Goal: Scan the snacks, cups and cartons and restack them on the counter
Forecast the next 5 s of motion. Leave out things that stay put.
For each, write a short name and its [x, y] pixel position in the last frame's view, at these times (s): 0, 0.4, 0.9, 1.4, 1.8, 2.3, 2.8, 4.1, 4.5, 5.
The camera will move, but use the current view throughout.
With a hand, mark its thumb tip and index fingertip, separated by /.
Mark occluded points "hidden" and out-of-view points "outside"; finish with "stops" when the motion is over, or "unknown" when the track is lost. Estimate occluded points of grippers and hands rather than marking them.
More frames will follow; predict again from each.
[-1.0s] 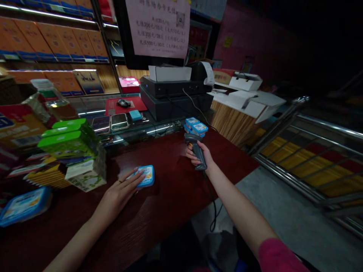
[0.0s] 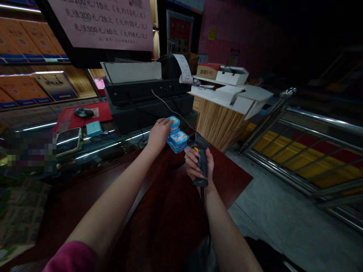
black handheld barcode scanner: [200, 157] [200, 159] [188, 165] [78, 242] outside outside outside [200, 171] [203, 171] [200, 171]
rectangular light-blue snack tub: outside outside outside outside outside outside outside [182, 132] [183, 134] [182, 131]
left hand: [170, 129]/[174, 121] [171, 130]/[176, 123] [108, 212]/[119, 199] outside outside outside outside [186, 137]/[189, 130] [181, 143]/[185, 130] [182, 138]/[185, 135]
right hand: [207, 149]/[200, 156] [206, 149]/[200, 156] [191, 157]/[186, 164] [70, 232]/[83, 237] outside outside outside [206, 162]/[199, 164] [210, 160]/[202, 163] [206, 160]/[200, 163]

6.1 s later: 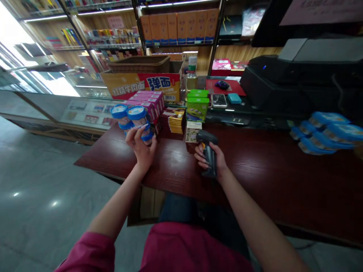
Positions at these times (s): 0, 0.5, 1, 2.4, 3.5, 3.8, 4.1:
black handheld barcode scanner: [208, 151] [195, 153] [210, 158] outside [322, 178] [221, 159] [185, 157]
round snack cup with blue lid: [138, 116] [137, 116] [176, 135] [291, 161] [331, 161] stops
left hand: [154, 136]/[143, 127] [140, 122]/[138, 113] [176, 138]/[172, 130] [282, 164]/[297, 159] [262, 158]/[277, 150] [180, 142]/[180, 133] [149, 134]/[133, 123]
right hand: [209, 143]/[204, 151] [194, 145]/[191, 151] [208, 149]/[205, 157] outside/[362, 180] [329, 168]/[314, 175] [221, 149]/[215, 158] [181, 148]/[179, 157]

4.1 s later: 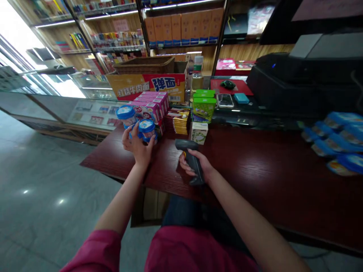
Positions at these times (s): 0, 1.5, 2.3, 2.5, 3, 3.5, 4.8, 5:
black handheld barcode scanner: [192, 159] [199, 161] outside outside outside [303, 177] [191, 161] [191, 161]
round snack cup with blue lid: [147, 129] [168, 142] outside outside outside outside stops
round snack cup with blue lid: [150, 141] [150, 141] [150, 141] [150, 141] [150, 141] [150, 141] [162, 142] [164, 144]
left hand: [154, 136]/[138, 125] [167, 146]/[164, 138] outside outside outside [246, 155]/[251, 150] [161, 144]/[160, 136] [161, 145]/[161, 137]
right hand: [187, 150]/[185, 160] [193, 150]/[191, 159] outside outside outside [302, 167]/[295, 173] [184, 153]/[182, 161] [185, 152]/[183, 161]

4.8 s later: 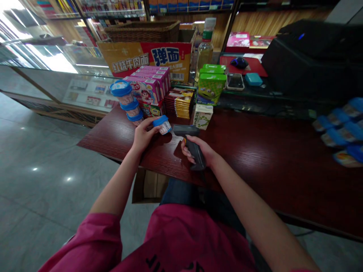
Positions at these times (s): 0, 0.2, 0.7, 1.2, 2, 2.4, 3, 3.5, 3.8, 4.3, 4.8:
black handheld barcode scanner: [192, 145] [192, 145] [197, 147] [272, 161] outside outside [255, 155] [189, 141] [191, 140] [200, 147] [199, 148]
round snack cup with blue lid: [162, 125] [163, 126] [164, 128] [216, 144] outside outside outside stops
round snack cup with blue lid: [123, 92] [123, 92] [123, 92] [123, 92] [123, 92] [123, 92] [123, 92] [123, 92] [141, 105] [170, 125] [172, 127]
left hand: [160, 127]/[160, 118] [161, 127]/[161, 119] [165, 130]/[163, 122] [220, 150]/[224, 139] outside outside [196, 129]/[201, 124] [127, 100]/[97, 84] unknown
right hand: [185, 136]/[183, 145] [186, 135]/[183, 144] [191, 135]/[189, 145] [271, 150]/[258, 157] outside outside [255, 143]/[245, 152] [185, 132]/[181, 143] [187, 131]/[183, 142] [195, 138]/[193, 148] [194, 138]/[191, 146]

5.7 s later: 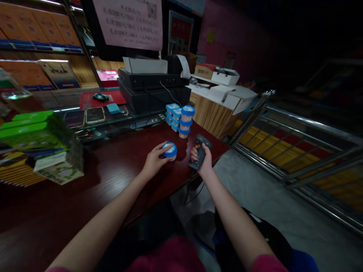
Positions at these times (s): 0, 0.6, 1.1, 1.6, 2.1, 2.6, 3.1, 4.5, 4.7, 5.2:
black handheld barcode scanner: [200, 152] [206, 150] [166, 163] [31, 227] [11, 232] [11, 234] [17, 232] [209, 151] [209, 151] [196, 161]
round snack cup with blue lid: [169, 151] [193, 138] stops
round snack cup with blue lid: outside outside outside outside outside outside hidden [196, 129] stops
left hand: [172, 157]/[173, 147] [192, 142]/[198, 135] [142, 164]/[148, 156] outside outside outside unknown
right hand: [201, 142]/[199, 148] [209, 142]/[206, 146] [163, 155]/[163, 162] [6, 224]/[11, 239] outside outside outside [212, 143]/[208, 148] [213, 143]/[209, 149] [197, 153]/[194, 159]

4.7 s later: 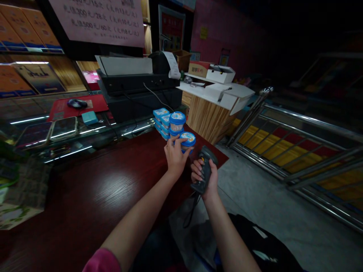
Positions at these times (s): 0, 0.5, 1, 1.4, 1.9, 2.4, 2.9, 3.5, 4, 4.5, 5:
black handheld barcode scanner: [204, 168] [187, 186] outside outside outside outside [155, 190] [205, 172] [197, 181] [69, 218] [58, 203]
round snack cup with blue lid: outside outside outside outside outside outside [111, 180] [191, 129] [189, 132] stops
left hand: [192, 147]/[186, 140] [148, 176]/[137, 164] unknown
right hand: [208, 159]/[204, 165] [187, 177]/[185, 183] outside outside outside outside [151, 181]/[148, 194] [209, 161]/[201, 165] [198, 172]/[192, 175] [61, 207]/[55, 221] [52, 189]/[45, 205]

